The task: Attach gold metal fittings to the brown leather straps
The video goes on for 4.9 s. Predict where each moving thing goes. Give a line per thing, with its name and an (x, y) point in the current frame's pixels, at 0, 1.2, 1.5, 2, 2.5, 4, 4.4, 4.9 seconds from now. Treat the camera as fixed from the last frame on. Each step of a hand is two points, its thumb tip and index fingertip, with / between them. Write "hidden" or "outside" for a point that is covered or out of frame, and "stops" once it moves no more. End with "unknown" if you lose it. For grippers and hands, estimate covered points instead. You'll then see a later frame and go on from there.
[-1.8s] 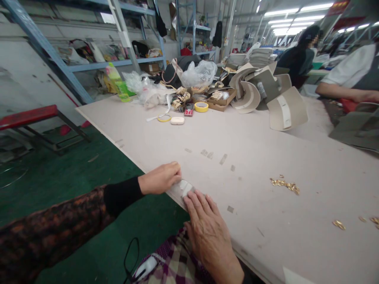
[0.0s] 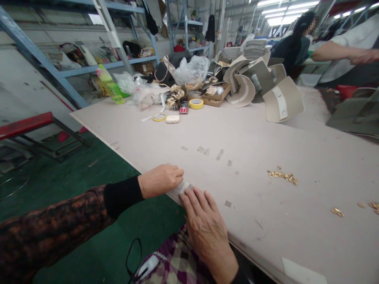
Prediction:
left hand: (178, 182)/(174, 186) (177, 190)/(175, 194) (177, 187)/(175, 191) (178, 181)/(178, 183) (180, 182)/(178, 187) (181, 180)/(180, 185) (178, 179)/(179, 183) (165, 169)/(166, 172)

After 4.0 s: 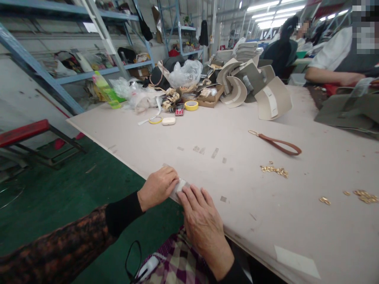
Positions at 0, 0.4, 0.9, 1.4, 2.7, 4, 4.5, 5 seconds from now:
left hand: (177, 179)/(177, 184) (174, 177)/(175, 182) (161, 169)/(163, 172) (172, 174)/(172, 175) (178, 180)/(179, 179) (171, 175)/(173, 175) (179, 179)/(176, 183) (174, 175)/(174, 179)
right hand: (185, 210)/(179, 193) (186, 210)/(179, 194) (186, 209)/(179, 193) (185, 211)/(178, 194) (208, 198)/(209, 187) stops

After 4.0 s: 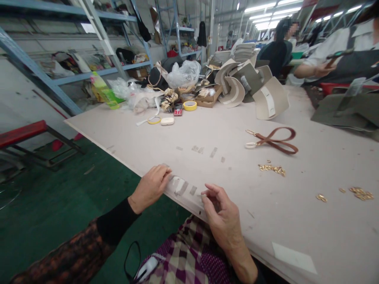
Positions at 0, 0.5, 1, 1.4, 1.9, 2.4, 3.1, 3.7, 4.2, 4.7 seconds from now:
small scrap of whitish tape: (175, 181) hidden hidden hidden hidden hidden (165, 174) (199, 202) (208, 196) (207, 196)
left hand: (170, 174)/(171, 175) (178, 178)/(175, 183) (173, 175)/(173, 179) (173, 178)/(175, 176) (177, 179)/(176, 184) (177, 178)/(176, 182) (164, 175)/(166, 175) (197, 198)/(194, 203) (184, 193)/(183, 193) (178, 182)/(184, 173)

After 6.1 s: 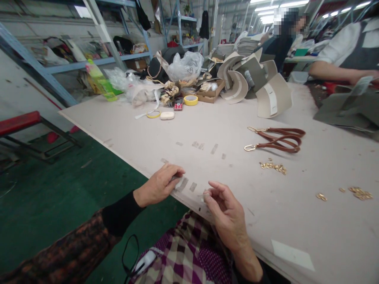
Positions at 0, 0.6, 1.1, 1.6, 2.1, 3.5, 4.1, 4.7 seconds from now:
left hand: (177, 180)/(184, 177) (180, 179)/(184, 174) (180, 179)/(185, 177) (177, 180)/(184, 174) (175, 183)/(183, 181) (173, 189)/(178, 180) (176, 187)/(183, 180) (171, 186)/(178, 180)

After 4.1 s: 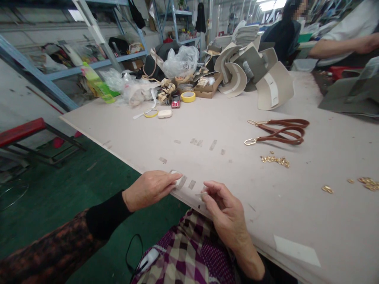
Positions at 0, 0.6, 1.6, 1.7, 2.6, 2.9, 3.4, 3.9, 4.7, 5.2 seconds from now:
left hand: (174, 185)/(181, 178) (169, 185)/(176, 178) (166, 180)/(170, 169) (168, 181)/(174, 172) (169, 178)/(173, 185) (166, 174)/(171, 179) (171, 178)/(174, 178) (169, 177)/(171, 184) (176, 173)/(172, 173) (192, 192)/(192, 185)

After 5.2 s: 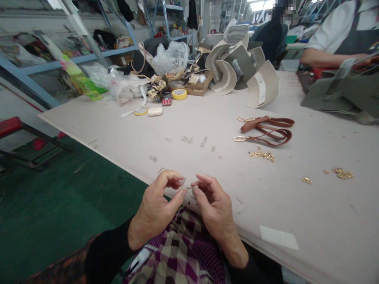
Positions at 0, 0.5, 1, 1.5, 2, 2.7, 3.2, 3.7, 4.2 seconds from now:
left hand: (181, 189)/(181, 182) (184, 192)/(190, 193) (188, 195)/(194, 197) (187, 194)/(190, 195) (162, 180)/(164, 176) (160, 186)/(169, 179) (166, 185)/(168, 189) (161, 178)/(163, 183) (163, 183)/(168, 173)

